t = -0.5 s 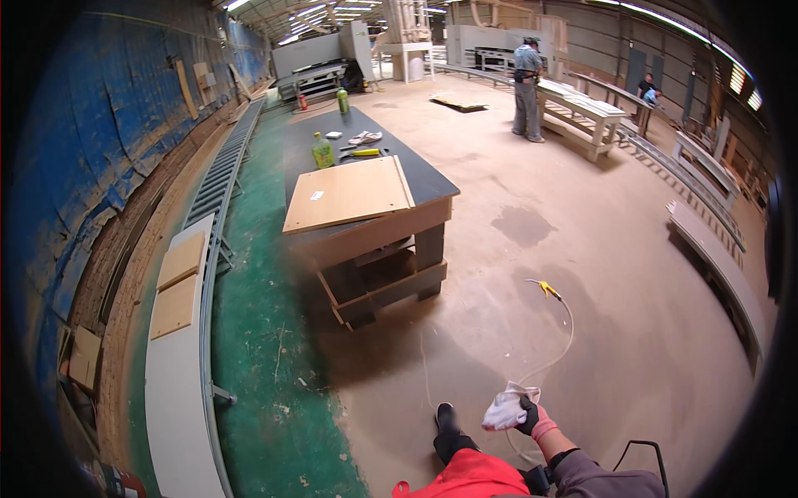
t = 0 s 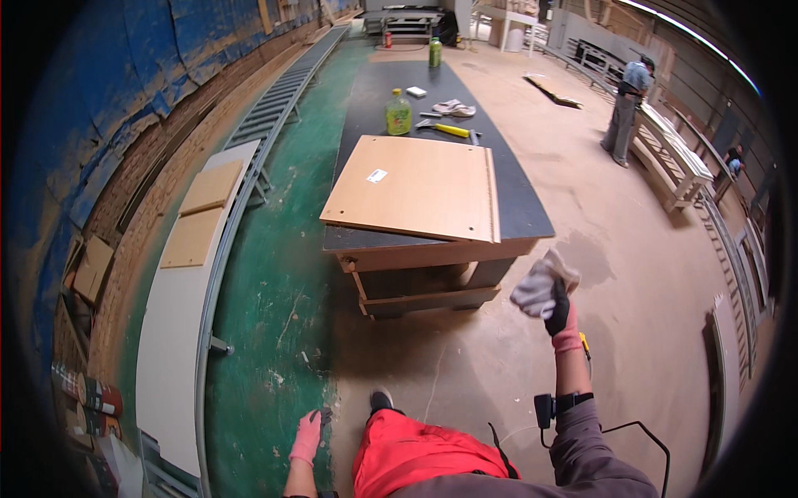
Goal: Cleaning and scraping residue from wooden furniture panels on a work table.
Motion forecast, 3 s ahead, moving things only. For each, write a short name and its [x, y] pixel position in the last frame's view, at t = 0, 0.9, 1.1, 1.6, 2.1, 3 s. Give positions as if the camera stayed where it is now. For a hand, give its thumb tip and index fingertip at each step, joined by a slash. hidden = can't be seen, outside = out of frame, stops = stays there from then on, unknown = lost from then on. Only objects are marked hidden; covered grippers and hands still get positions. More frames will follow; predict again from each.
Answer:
light wooden panel with barcode label: [414, 187] [414, 187] [414, 187] [406, 199] [391, 216] [390, 207]
white cleaning rag: [541, 286] [288, 294] [324, 235] [370, 221] [413, 170] [396, 188]
left hand: [318, 416]/[315, 412] [255, 278]/[253, 285] [286, 246]/[286, 251] [324, 254]/[315, 263] [294, 280]/[293, 279] [326, 193]/[313, 194]
right hand: [561, 282]/[548, 280] [308, 283]/[304, 290] [336, 230]/[332, 244] [379, 235]/[370, 221] [411, 190]/[413, 168] [397, 205]/[400, 180]

